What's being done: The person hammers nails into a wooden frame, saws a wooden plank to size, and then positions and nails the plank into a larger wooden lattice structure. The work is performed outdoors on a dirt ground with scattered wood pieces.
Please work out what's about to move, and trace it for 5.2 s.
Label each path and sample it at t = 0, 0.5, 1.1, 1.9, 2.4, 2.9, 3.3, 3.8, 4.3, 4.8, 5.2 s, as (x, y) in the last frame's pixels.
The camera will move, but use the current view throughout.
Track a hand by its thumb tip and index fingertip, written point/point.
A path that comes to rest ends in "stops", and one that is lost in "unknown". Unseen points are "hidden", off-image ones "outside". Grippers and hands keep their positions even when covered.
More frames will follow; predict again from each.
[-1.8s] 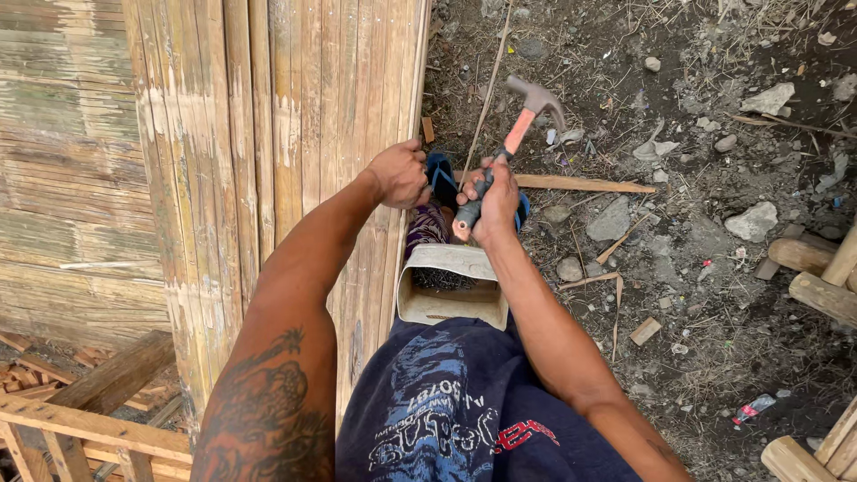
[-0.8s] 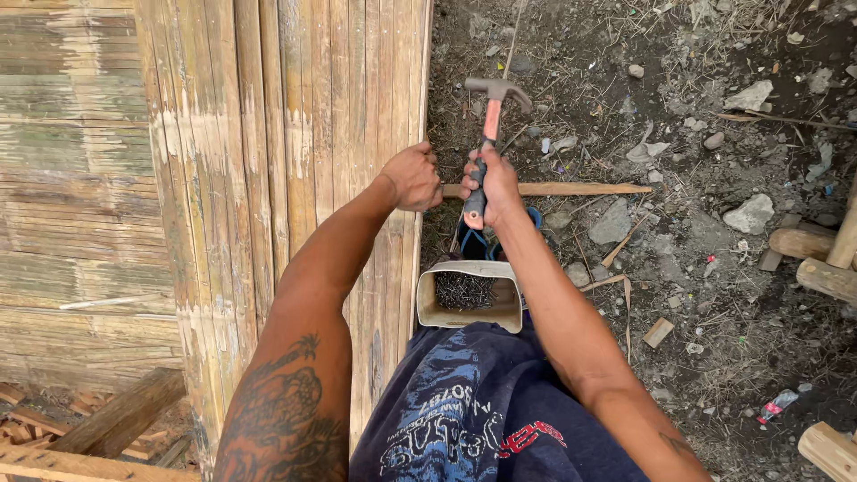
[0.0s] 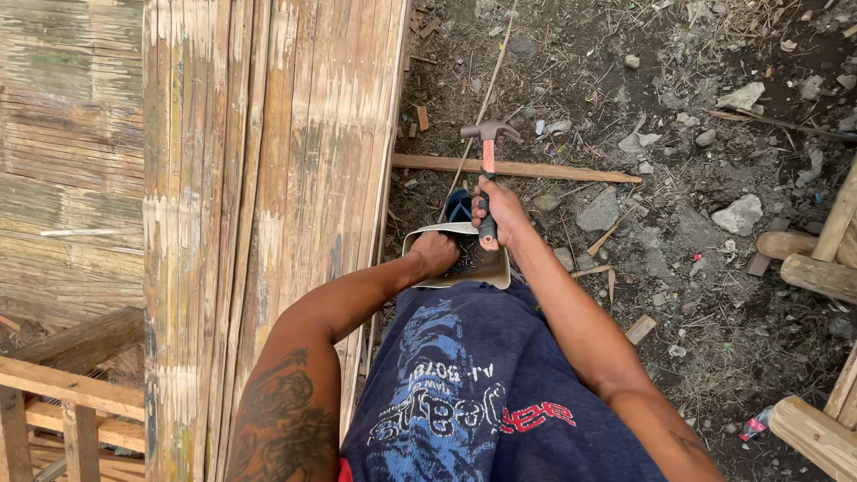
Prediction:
claw hammer with orange and black handle: (489, 174) (499, 218) (458, 214) (431, 214) (463, 226) (468, 235) (420, 222) (444, 216) (468, 260) (455, 312) (441, 348)
left hand: (445, 258)/(440, 258) (446, 307)/(461, 303) (403, 156)/(394, 158) (398, 162)/(394, 168) (399, 252)/(365, 246) (396, 250)/(366, 246) (393, 252)/(371, 249) (395, 248)/(371, 243) (437, 338)/(440, 332) (405, 395)/(417, 387) (382, 319)/(387, 312)
right hand: (481, 178)/(478, 192) (488, 227)/(488, 238) (453, 227)/(441, 238) (430, 223)/(423, 238) (457, 235)/(445, 246) (469, 228)/(455, 233) (426, 226)/(418, 238) (437, 218)/(429, 230) (458, 260)/(456, 273) (445, 315)/(445, 322) (435, 354)/(430, 361)

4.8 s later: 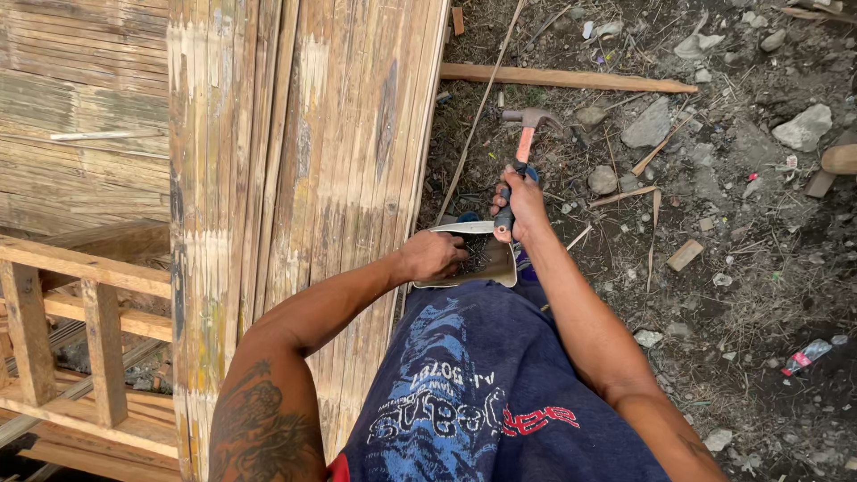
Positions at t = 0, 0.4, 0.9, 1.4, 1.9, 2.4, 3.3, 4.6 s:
claw hammer with orange and black handle: (520, 162) (503, 203) (490, 207) (498, 199) (464, 194) (534, 202) (494, 241) (472, 360)
left hand: (460, 258)/(473, 250) (439, 163)/(443, 157) (429, 147)/(427, 146) (450, 190)/(459, 168) (426, 228)/(397, 225) (427, 231)/(398, 228) (457, 323)/(452, 309) (405, 303)/(405, 302)
right hand: (508, 166)/(506, 177) (495, 209)/(489, 221) (489, 219)/(475, 224) (496, 208)/(483, 216) (464, 208)/(454, 220) (508, 207)/(490, 210) (491, 244)/(483, 255) (467, 369)/(461, 376)

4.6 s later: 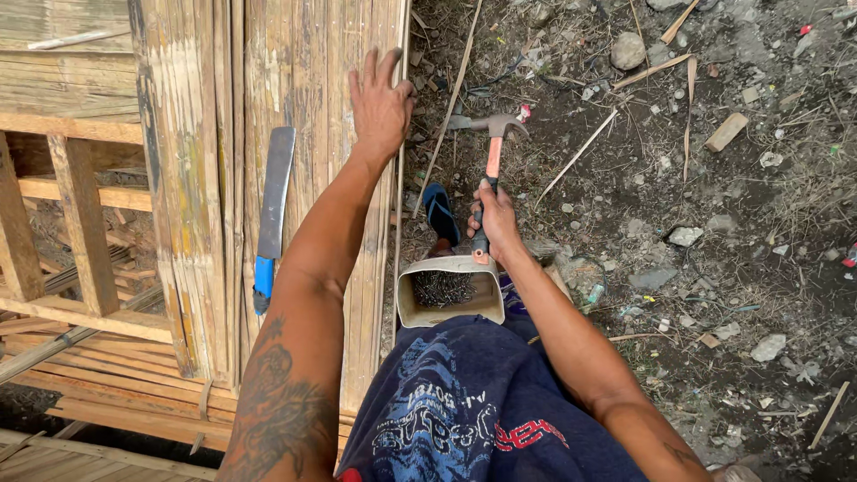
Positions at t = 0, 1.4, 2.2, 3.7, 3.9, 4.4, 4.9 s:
claw hammer with orange and black handle: (491, 175) (454, 160) (448, 166) (469, 307) (458, 310) (455, 314) (433, 304)
left hand: (407, 107)/(407, 106) (394, 138)/(375, 76) (397, 144)/(375, 80) (411, 286)/(409, 277) (403, 257)/(412, 248) (407, 261)/(402, 255) (400, 244)/(391, 246)
right hand: (486, 185)/(479, 200) (463, 157)/(449, 166) (443, 174)/(435, 184) (461, 312)/(458, 320) (449, 317)/(447, 324) (450, 321)/(442, 327) (435, 313)/(426, 321)

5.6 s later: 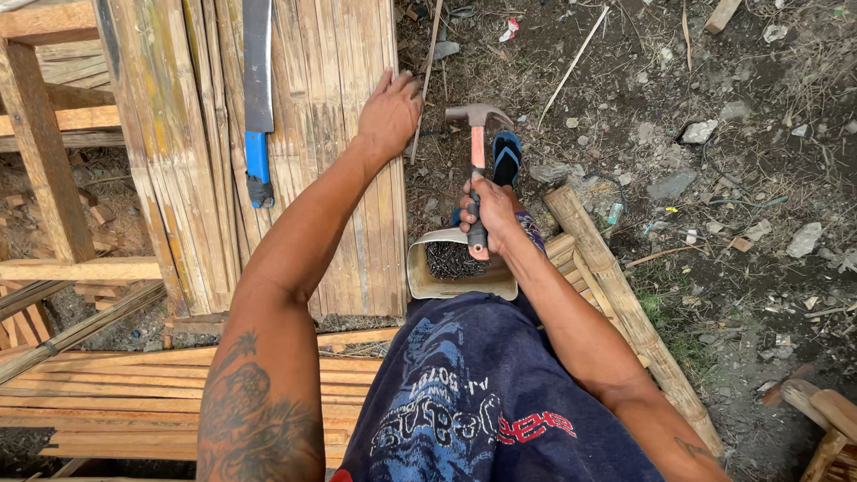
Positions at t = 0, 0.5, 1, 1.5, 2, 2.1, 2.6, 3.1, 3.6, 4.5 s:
claw hammer with orange and black handle: (478, 166) (458, 167) (515, 149) (437, 168) (467, 173) (485, 179) (509, 205) (491, 271) (479, 305) (488, 302)
left hand: (420, 104)/(419, 102) (426, 197)/(393, 197) (427, 202)/(393, 202) (419, 200)/(397, 202) (503, 311)/(491, 301) (506, 309)/(505, 299) (456, 313)/(460, 304) (440, 324)/(449, 318) (420, 248)/(419, 237) (418, 237)/(403, 228)
right hand: (478, 169)/(471, 184) (463, 175)/(457, 189) (491, 161)/(477, 173) (470, 164)/(463, 175) (467, 176)/(463, 192) (481, 181)/(477, 198) (505, 206)/(500, 218) (491, 269)/(478, 279) (477, 312)/(468, 308) (475, 310)/(466, 308)

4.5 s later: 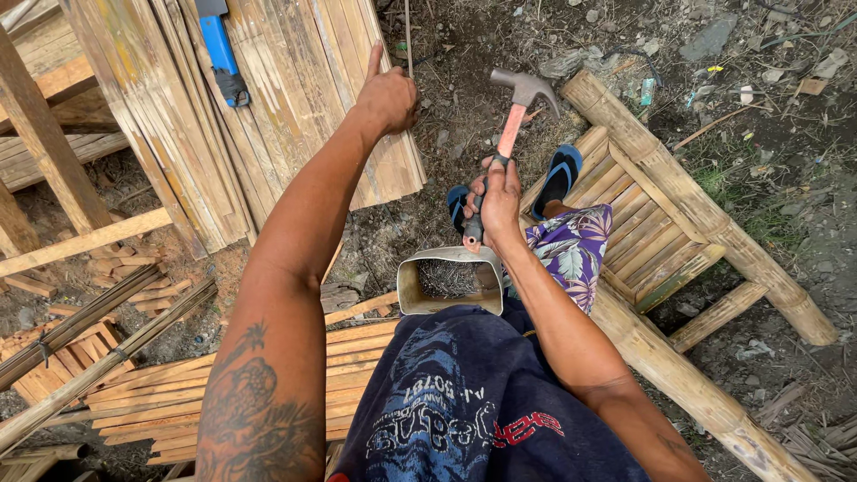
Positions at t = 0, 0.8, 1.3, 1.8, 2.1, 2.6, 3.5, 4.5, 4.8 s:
claw hammer with orange and black handle: (505, 149) (508, 145) (453, 167) (509, 148) (465, 142) outside outside hidden hidden
left hand: (415, 112)/(395, 108) (434, 181)/(406, 188) (434, 183)/(411, 185) (434, 184)/(418, 187) (436, 184)/(419, 185) (325, 79)/(304, 52) outside outside outside
right hand: (492, 162)/(481, 164) (496, 161)/(486, 165) (463, 173)/(456, 183) (479, 162)/(470, 171) (458, 153)/(454, 165) (382, 34)/outside outside outside outside

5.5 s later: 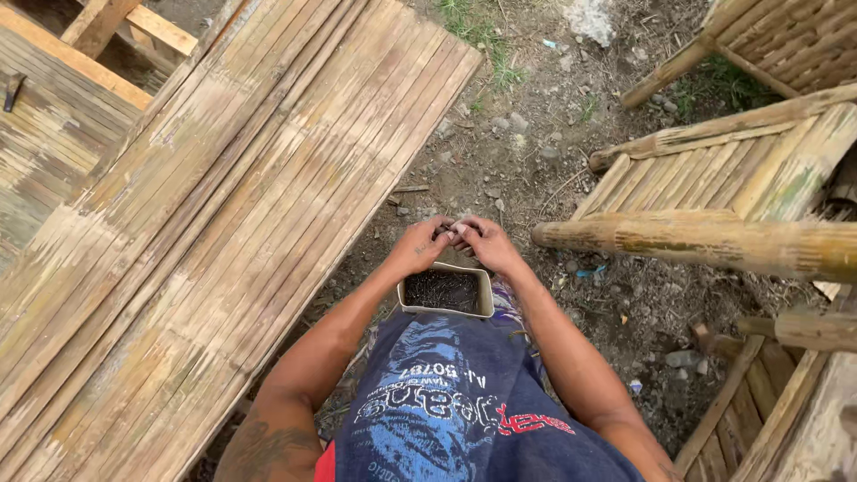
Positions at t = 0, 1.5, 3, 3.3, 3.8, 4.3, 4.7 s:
hand saw: hidden outside outside outside (455, 46) (404, 150) (344, 200)
left hand: (449, 236)/(451, 223) outside outside outside (457, 37)/(449, 58) (444, 121)/(423, 146) (388, 196)/(365, 200)
right hand: (462, 230)/(454, 232) outside outside outside outside (496, 68)/(459, 92) (468, 174)/(414, 171)

